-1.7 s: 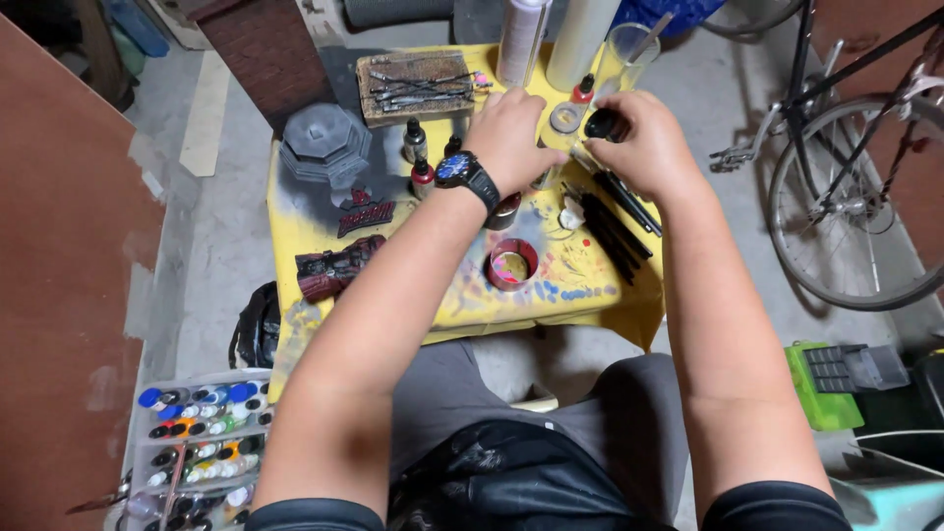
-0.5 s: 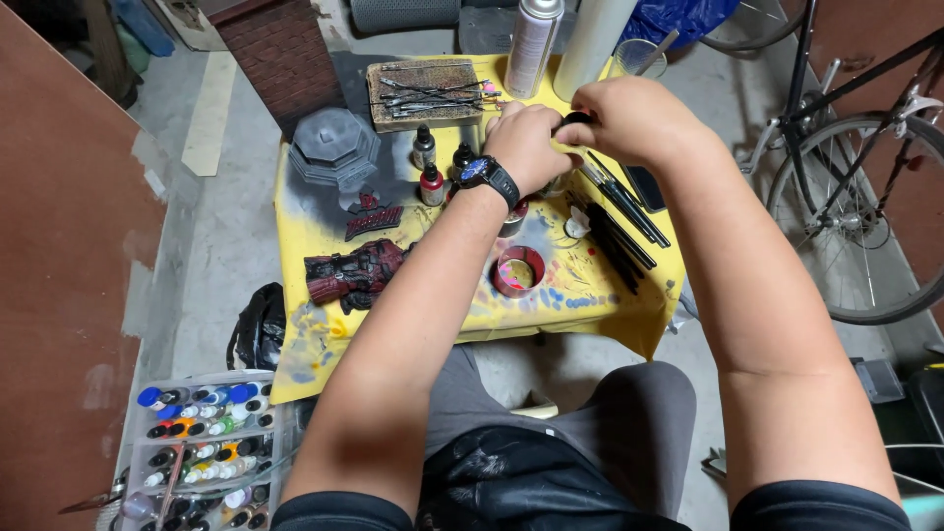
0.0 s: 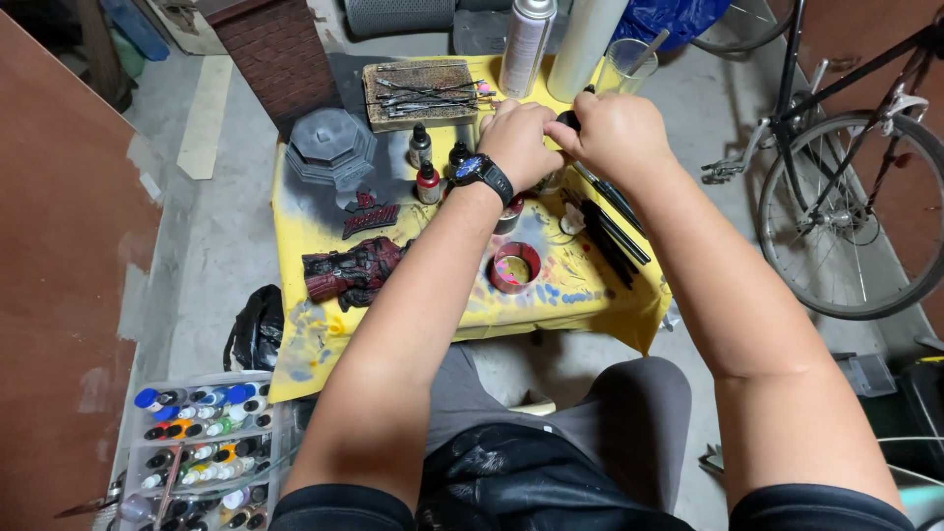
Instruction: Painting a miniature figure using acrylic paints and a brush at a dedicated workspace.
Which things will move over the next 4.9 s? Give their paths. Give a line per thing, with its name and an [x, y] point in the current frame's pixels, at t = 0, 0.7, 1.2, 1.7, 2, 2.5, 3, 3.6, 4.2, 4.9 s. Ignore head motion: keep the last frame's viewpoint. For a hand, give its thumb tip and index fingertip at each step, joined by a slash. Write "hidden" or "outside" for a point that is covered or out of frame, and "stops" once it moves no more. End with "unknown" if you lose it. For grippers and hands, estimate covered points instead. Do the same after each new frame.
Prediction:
crumpled white tissue: [571, 220] [569, 224] [545, 292] [522, 294] [545, 283] [526, 292] [577, 259] [547, 231] hidden hidden
left hand: [553, 155]/[554, 147] [555, 224]/[553, 194] [526, 300]/[497, 230] [514, 292]/[478, 232] [514, 292]/[479, 232] [513, 294]/[480, 232] [513, 297]/[490, 241] [529, 292]/[497, 232] [406, 379]/[396, 394] outside
right hand: [547, 127]/[593, 124] [574, 233]/[582, 230] [548, 302]/[549, 287] [537, 304]/[531, 300] [554, 299]/[551, 289] [543, 302]/[538, 298] [583, 272]/[582, 261] [587, 279]/[584, 270] [534, 358]/[537, 363] [540, 360]/[536, 364]

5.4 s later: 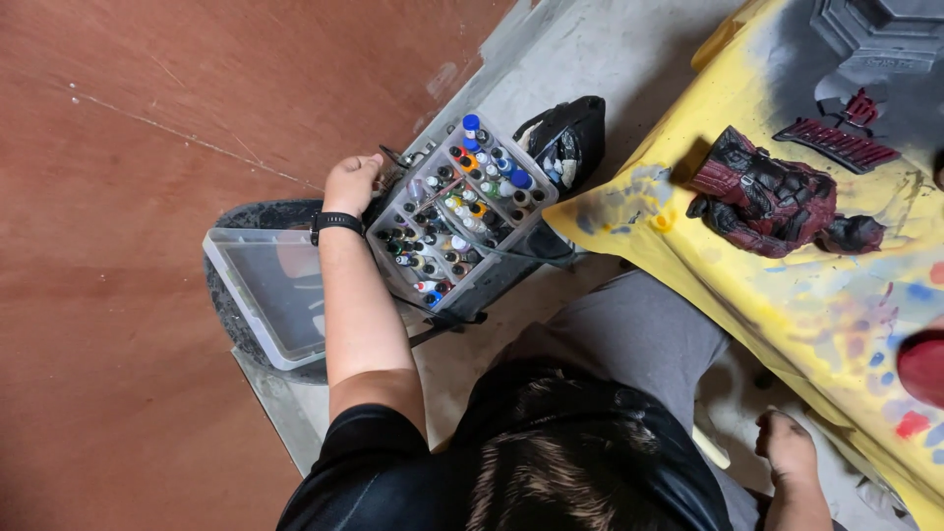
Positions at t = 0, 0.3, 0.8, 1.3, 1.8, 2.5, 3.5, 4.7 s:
left hand: [378, 158]/[378, 174] [382, 169]/[383, 180] [417, 183]/[416, 174] [418, 179]/[419, 176] [418, 170]/[410, 160] [407, 171]/[419, 172] [375, 229]/[382, 229] [388, 265]/[385, 265]
right hand: [770, 414]/[756, 430] [772, 415]/[762, 415] [764, 419]/[765, 424] [770, 424]/[769, 428] [766, 421]/[767, 428] [763, 418]/[765, 423] [767, 415]/[767, 423] [772, 402]/[762, 402]

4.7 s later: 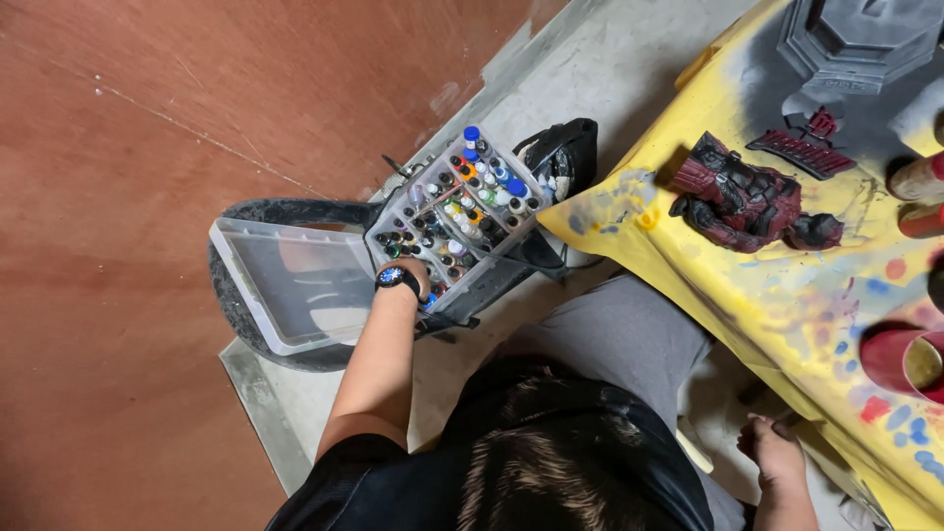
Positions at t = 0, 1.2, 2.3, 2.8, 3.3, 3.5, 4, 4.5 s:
blue paint dropper bottle: [428, 301] [660, 385] [815, 482] [872, 523] [843, 511] [829, 488] [825, 481] [821, 473]
small black dropper cap: hidden hidden [858, 484] outside [894, 510] [921, 506] stops
left hand: [390, 266]/[387, 267] [667, 374]/[673, 365] [910, 521]/outside [903, 484]/outside outside outside/[943, 504] outside/[931, 498] [940, 521]/outside
right hand: [756, 413]/[747, 413] [727, 419]/[710, 375] outside/[885, 480] outside [851, 530]/[900, 499] [839, 517]/[888, 487] [830, 499]/[896, 487] [827, 488]/[896, 482]

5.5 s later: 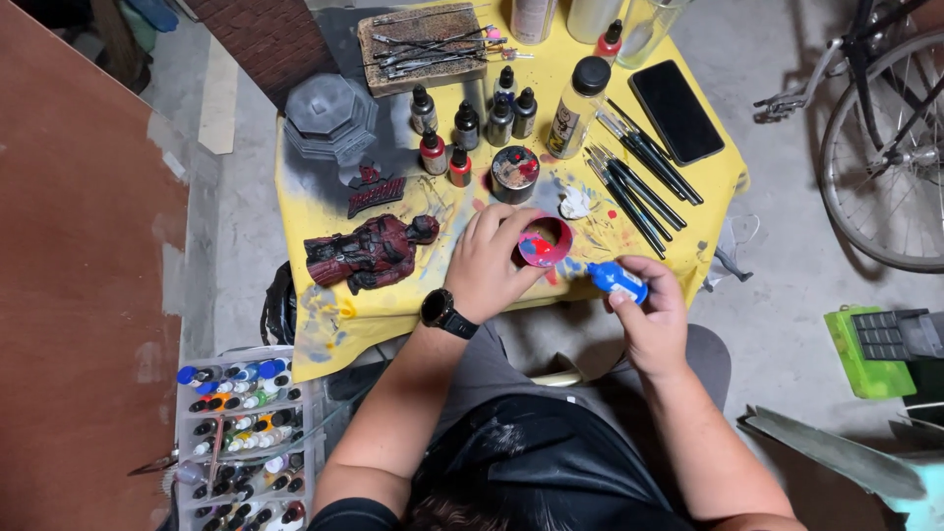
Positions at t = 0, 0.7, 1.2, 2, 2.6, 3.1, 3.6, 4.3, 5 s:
blue paint dropper bottle: [619, 282] [588, 259] [584, 257] [582, 256] [579, 256] [577, 257] [578, 261] [609, 237] [597, 224]
right hand: [614, 295]/[631, 259] [579, 268]/[603, 239] [576, 265]/[598, 244] [572, 262]/[593, 252] [570, 261]/[589, 254] [568, 262]/[588, 256] [569, 266]/[592, 254] [603, 250]/[641, 216] [644, 222]/[648, 207]

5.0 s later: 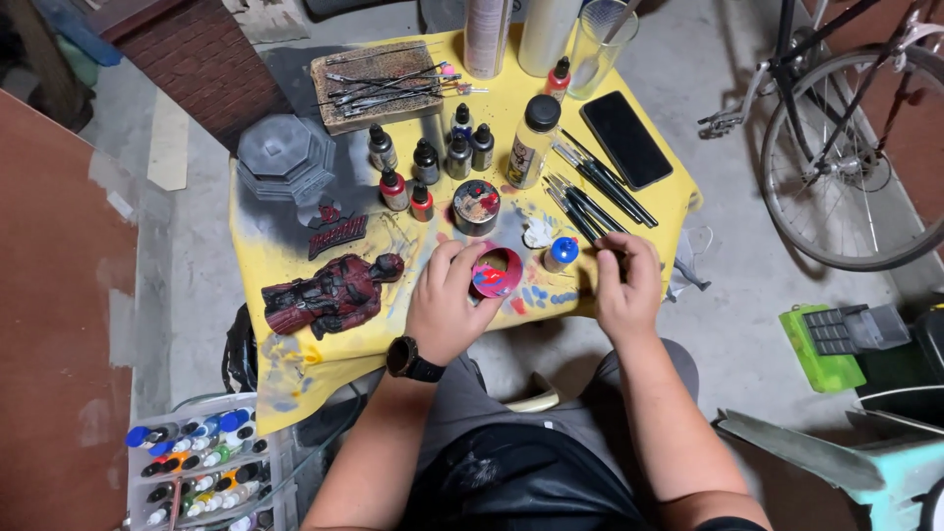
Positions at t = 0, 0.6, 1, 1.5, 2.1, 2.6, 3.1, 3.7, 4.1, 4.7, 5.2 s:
black-handled paintbrush: [608, 183] hidden hidden hidden hidden [596, 165] [663, 241] [560, 298] [547, 292] [541, 295] [544, 299]
right hand: [605, 250]/[608, 236] [615, 160]/[618, 154] [590, 142]/[592, 141] [575, 138]/[582, 141] [599, 158]/[603, 157] [592, 174]/[599, 171] [664, 228]/[666, 213] [542, 295]/[542, 286] [526, 286]/[522, 279] [517, 290]/[514, 283] [517, 292]/[512, 285]

